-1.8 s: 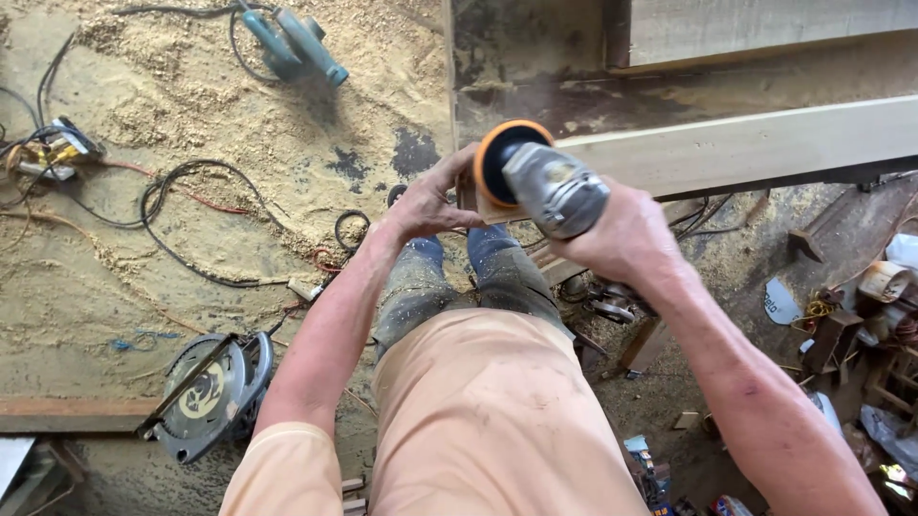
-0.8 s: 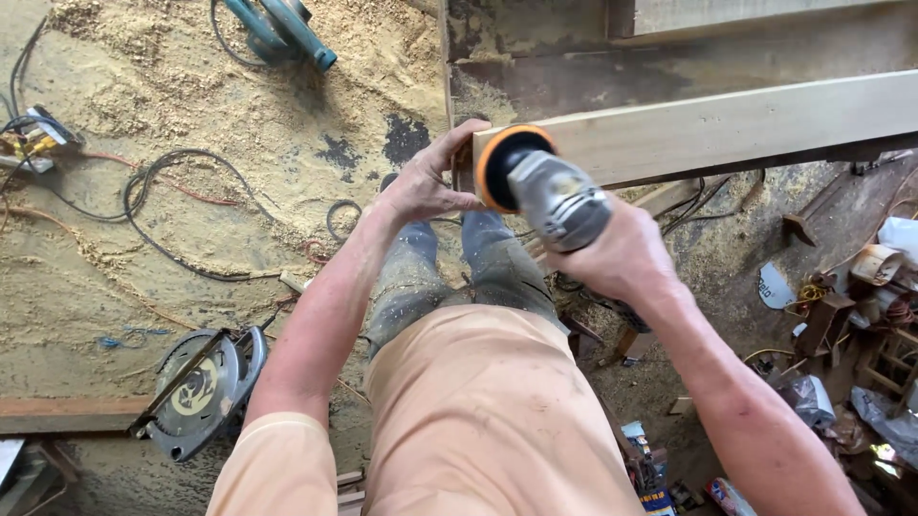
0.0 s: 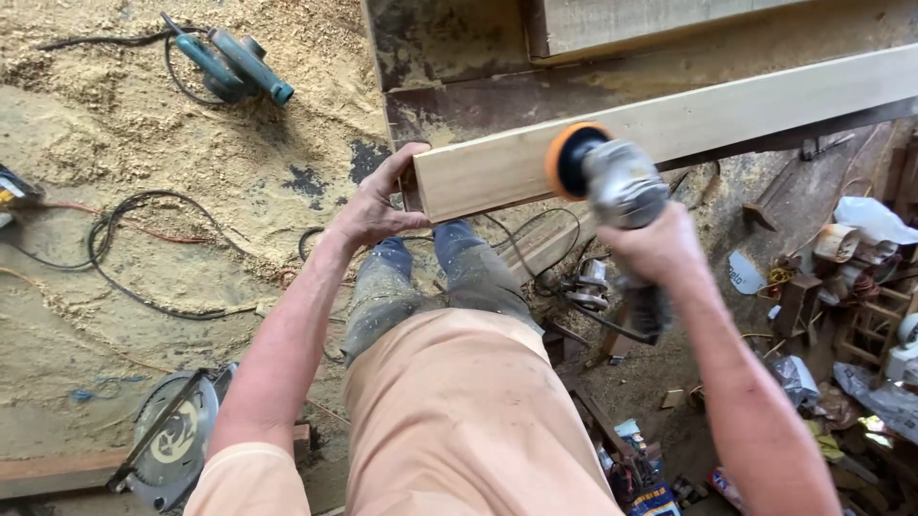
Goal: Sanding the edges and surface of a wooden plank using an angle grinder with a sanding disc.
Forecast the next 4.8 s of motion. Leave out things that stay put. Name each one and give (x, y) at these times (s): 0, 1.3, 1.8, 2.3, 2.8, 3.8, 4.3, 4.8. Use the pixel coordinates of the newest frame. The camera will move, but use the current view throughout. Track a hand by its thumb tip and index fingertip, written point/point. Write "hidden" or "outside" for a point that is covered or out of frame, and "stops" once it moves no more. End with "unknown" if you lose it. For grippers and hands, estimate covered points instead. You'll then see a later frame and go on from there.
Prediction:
angle grinder with orange sanding disc: (625, 201) (641, 190) (487, 225) (619, 205) (728, 159) (730, 138) (676, 147) (604, 159)
smooth pale wooden plank: (686, 123) (681, 119) (652, 134) (699, 122) (687, 121) (683, 115) (691, 111) (665, 121)
right hand: (591, 240)/(611, 225) (610, 223)/(622, 209) (475, 278)/(506, 246) (582, 242)/(601, 228) (694, 183)/(703, 170) (698, 168)/(705, 155) (649, 177)/(655, 172) (578, 204)/(596, 187)

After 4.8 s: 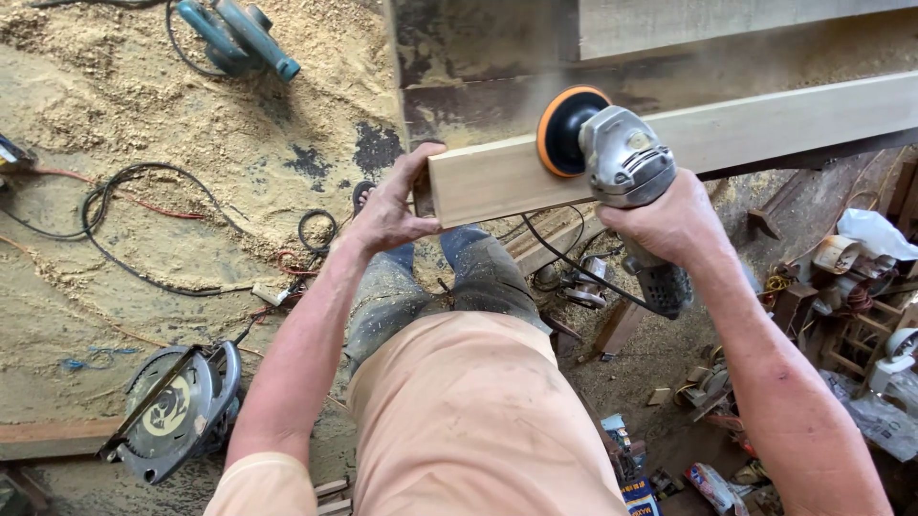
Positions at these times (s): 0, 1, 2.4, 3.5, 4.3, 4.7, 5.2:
angle grinder with orange sanding disc: (628, 175) (603, 187) (917, 146) (652, 174) (487, 221) (491, 241) (704, 213)
smooth pale wooden plank: (696, 140) (732, 140) (714, 142) (714, 140) (683, 151) (705, 149) (744, 134)
left hand: (453, 230)/(440, 147) (452, 230)/(441, 148) (415, 242)/(411, 166) (452, 228)/(436, 149) (459, 228)/(447, 155) (460, 225)/(451, 145) (446, 228)/(439, 148)
right hand: (597, 219)/(616, 202) (579, 231)/(602, 205) (878, 162)/(889, 155) (621, 215)/(639, 198) (487, 267)/(506, 233) (484, 290)/(520, 251) (659, 242)/(683, 228)

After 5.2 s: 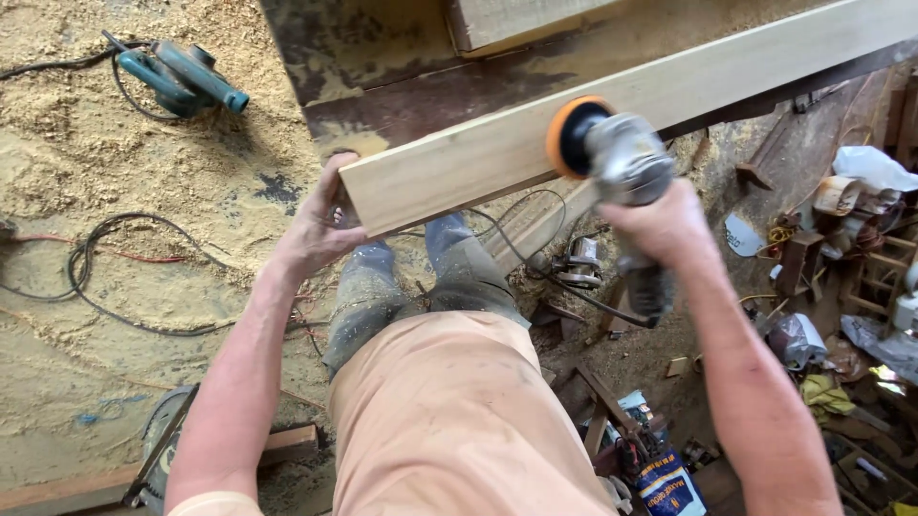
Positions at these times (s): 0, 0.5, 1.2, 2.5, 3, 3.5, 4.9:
angle grinder with orange sanding disc: (631, 183) (711, 153) (445, 225) (882, 67) (744, 101) (574, 142) (804, 58)
smooth pale wooden plank: (653, 97) (635, 108) (652, 97) (660, 98) (653, 96) (628, 84) hidden
left hand: (378, 239)/(352, 161) (369, 241)/(358, 165) (379, 241)/(352, 154) (370, 218)/(327, 160) (362, 223)/(324, 161) (378, 238)/(343, 157) unknown
right hand: (591, 220)/(614, 203) (680, 184)/(691, 164) (446, 273)/(477, 236) (845, 86)/(858, 75) (713, 134)/(721, 118) (551, 192)/(574, 164) (801, 104)/(795, 81)

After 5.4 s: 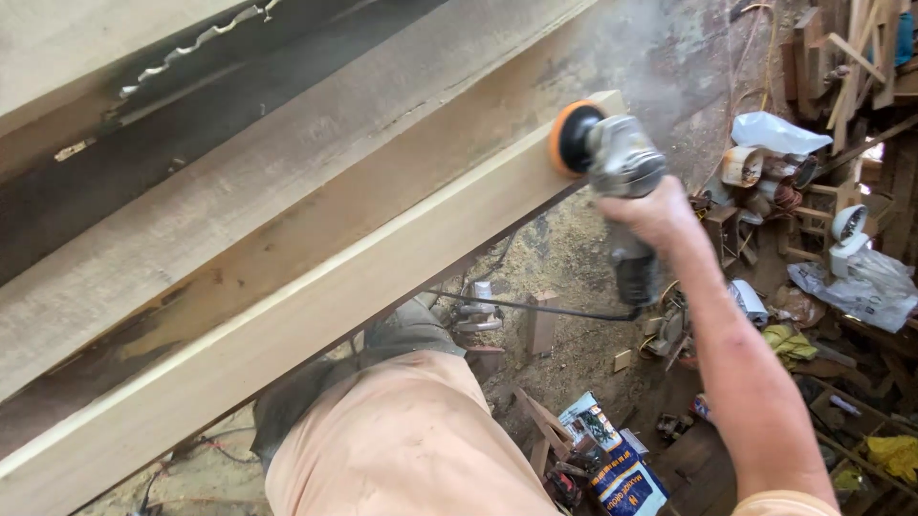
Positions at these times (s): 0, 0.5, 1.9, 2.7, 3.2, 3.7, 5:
angle grinder with orange sanding disc: (622, 175) (610, 171) (424, 297) (268, 387) (318, 352) (680, 210) (602, 345)
smooth pale wooden plank: hidden (348, 287) (341, 283) (346, 278) (335, 276) (351, 295) outside
right hand: (593, 209)/(607, 195) (588, 204)/(598, 190) (407, 350)/(428, 319) (272, 441)/(306, 407) (305, 414)/(339, 368) (654, 222)/(659, 211) (595, 337)/(576, 341)

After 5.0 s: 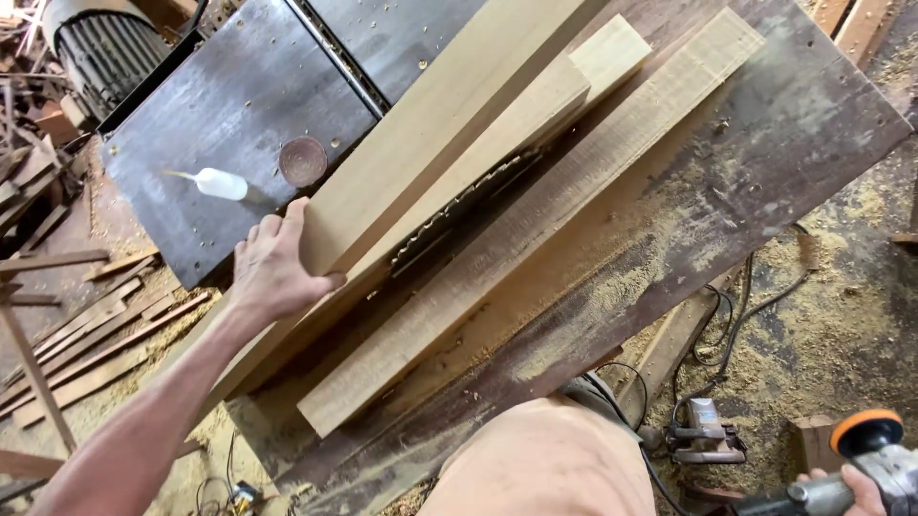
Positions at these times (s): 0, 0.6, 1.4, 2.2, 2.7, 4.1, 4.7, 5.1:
angle grinder with orange sanding disc: (866, 480) (893, 489) outside (757, 427) (482, 434) (763, 255) (505, 386) (567, 357)
smooth pale wooden plank: (394, 165) (326, 262) stops
rough-sawn wooden plank: (542, 218) (542, 218) (629, 290) (517, 381) (498, 384) (506, 371) (465, 396) (463, 406)
left hand: (341, 282)/(300, 198) (437, 300)/(421, 289) (534, 389)/(509, 323) (515, 416)/(481, 357) (367, 437)/(362, 434) (365, 444)/(365, 444) stops
right hand: (847, 465)/(820, 471) (879, 471)/(870, 479) outside/(913, 480) (728, 456)/(744, 426) (498, 472)/(515, 440) (731, 280)/(752, 270) (507, 424)/(528, 396) (558, 403)/(574, 375)

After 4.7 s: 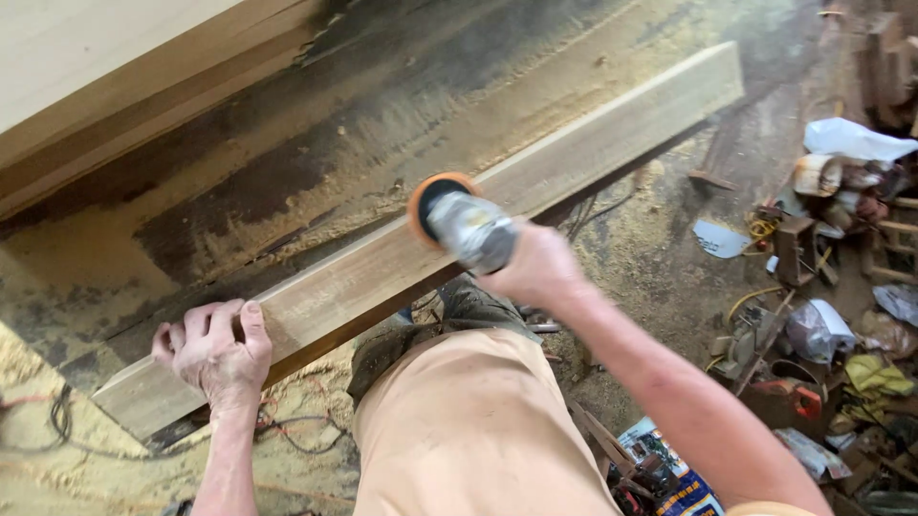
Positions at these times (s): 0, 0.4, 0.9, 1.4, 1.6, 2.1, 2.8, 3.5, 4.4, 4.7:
angle grinder with orange sanding disc: (470, 232) (561, 199) (697, 148) (727, 125) (742, 117) (773, 124) (712, 151) (597, 202) (684, 163) (722, 146)
rough-sawn wooden plank: (430, 236) (424, 246) (433, 240) (439, 242) (440, 243) (446, 242) (457, 233) (446, 236) (438, 240) (441, 244)
left hand: (246, 304)/(240, 305) (243, 300)/(240, 304) (241, 305)/(240, 311) (240, 307)/(237, 313) (240, 309)/(237, 315) (235, 312)/(229, 321) (245, 312)/(241, 318) stops
right hand: (475, 274)/(493, 245) (545, 249)/(557, 223) (667, 175)/(676, 161) (699, 143)/(706, 134) (712, 136)/(723, 124) (740, 145)/(746, 133) (690, 176)/(691, 170) (585, 249)/(598, 220) (658, 194)/(661, 184) (693, 174)/(698, 161)

